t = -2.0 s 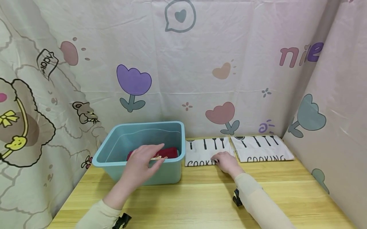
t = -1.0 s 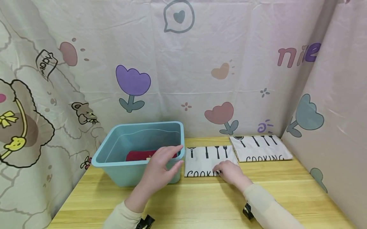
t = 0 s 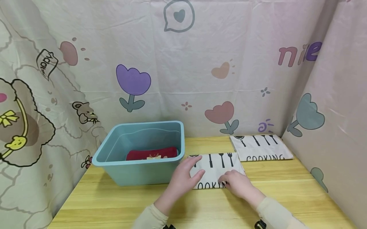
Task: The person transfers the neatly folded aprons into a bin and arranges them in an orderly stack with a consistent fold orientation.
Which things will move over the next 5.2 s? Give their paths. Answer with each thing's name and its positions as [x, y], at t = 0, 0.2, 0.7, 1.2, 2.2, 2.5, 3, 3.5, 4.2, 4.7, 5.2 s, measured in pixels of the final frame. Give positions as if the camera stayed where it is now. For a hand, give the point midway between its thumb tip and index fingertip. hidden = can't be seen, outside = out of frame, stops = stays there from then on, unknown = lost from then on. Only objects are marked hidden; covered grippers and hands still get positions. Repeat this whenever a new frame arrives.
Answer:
folded white apron with utensil print: [216, 170] [217, 172] [217, 172] [217, 172] [217, 172] [217, 171] [220, 172] [224, 173] [227, 173] [229, 170] [232, 168]
left hand: [200, 165] [200, 166] [198, 167] [195, 168] [194, 168] [194, 168] [193, 167] [194, 166] [195, 168] [196, 165] [198, 161]
right hand: [220, 185] [221, 188] [224, 175] [238, 166] [241, 170] [240, 170] [242, 171] [247, 172] [249, 171] [252, 168] [257, 163]

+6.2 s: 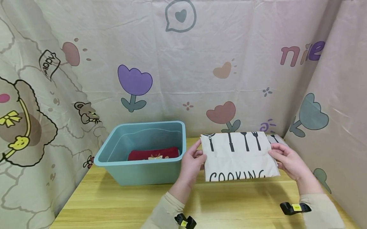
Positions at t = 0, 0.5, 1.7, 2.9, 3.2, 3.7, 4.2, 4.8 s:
folded white apron with utensil print: [238, 156] [234, 147] [201, 133] [166, 132] [159, 134] [151, 136] [146, 138] [144, 141]
left hand: [201, 147] [195, 137] [160, 123] [126, 123] [121, 125] [115, 127] [109, 131] [109, 133]
right hand: [268, 151] [264, 143] [232, 126] [196, 126] [189, 128] [179, 129] [172, 131] [171, 131]

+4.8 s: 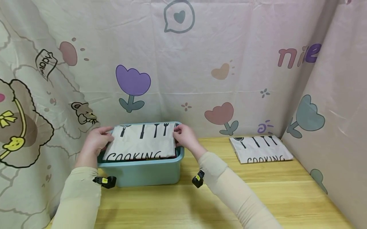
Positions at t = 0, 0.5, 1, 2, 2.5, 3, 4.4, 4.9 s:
folded white apron with utensil print: [142, 141] [152, 155] stops
folded white apron with utensil print: [260, 149] [260, 149] [260, 149] [260, 149] [260, 149] [262, 148] [256, 152] [251, 156]
left hand: [106, 133] [113, 138] [118, 141] [128, 150] [134, 153] [141, 156] [166, 154] [177, 151]
right hand: [170, 132] [180, 129] [193, 136] [224, 145] [237, 149] [242, 155] [235, 164] [230, 168]

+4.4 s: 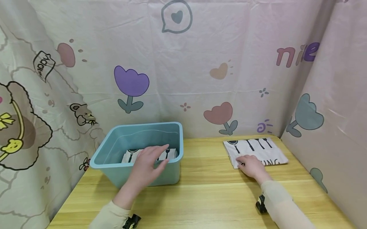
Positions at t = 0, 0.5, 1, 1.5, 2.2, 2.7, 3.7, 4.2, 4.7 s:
folded white apron with utensil print: [255, 152] [250, 156] [243, 159] [239, 163] [235, 168] [234, 171] stops
left hand: [164, 155] [175, 152] [189, 153] [203, 156] [202, 158] [200, 161] stops
right hand: [235, 164] [229, 168] [222, 173] [217, 178] [212, 184] [210, 183] [243, 157] [255, 159] [258, 161]

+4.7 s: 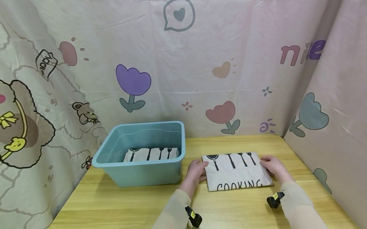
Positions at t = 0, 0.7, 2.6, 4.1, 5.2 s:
folded white apron with utensil print: [236, 171] [236, 173] [245, 155] [223, 142] [189, 140]
left hand: [200, 162] [204, 165] [205, 144] [181, 129] [147, 128]
right hand: [260, 161] [259, 163] [272, 144] [254, 131] [220, 127]

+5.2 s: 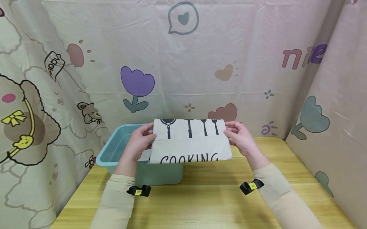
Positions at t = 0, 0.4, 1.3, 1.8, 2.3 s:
folded white apron with utensil print: [191, 141] [180, 139] [162, 137] [156, 137] hidden
left hand: [150, 128] [141, 127] [124, 128] [118, 128] unknown
right hand: [222, 129] [211, 127] [192, 125] [185, 126] unknown

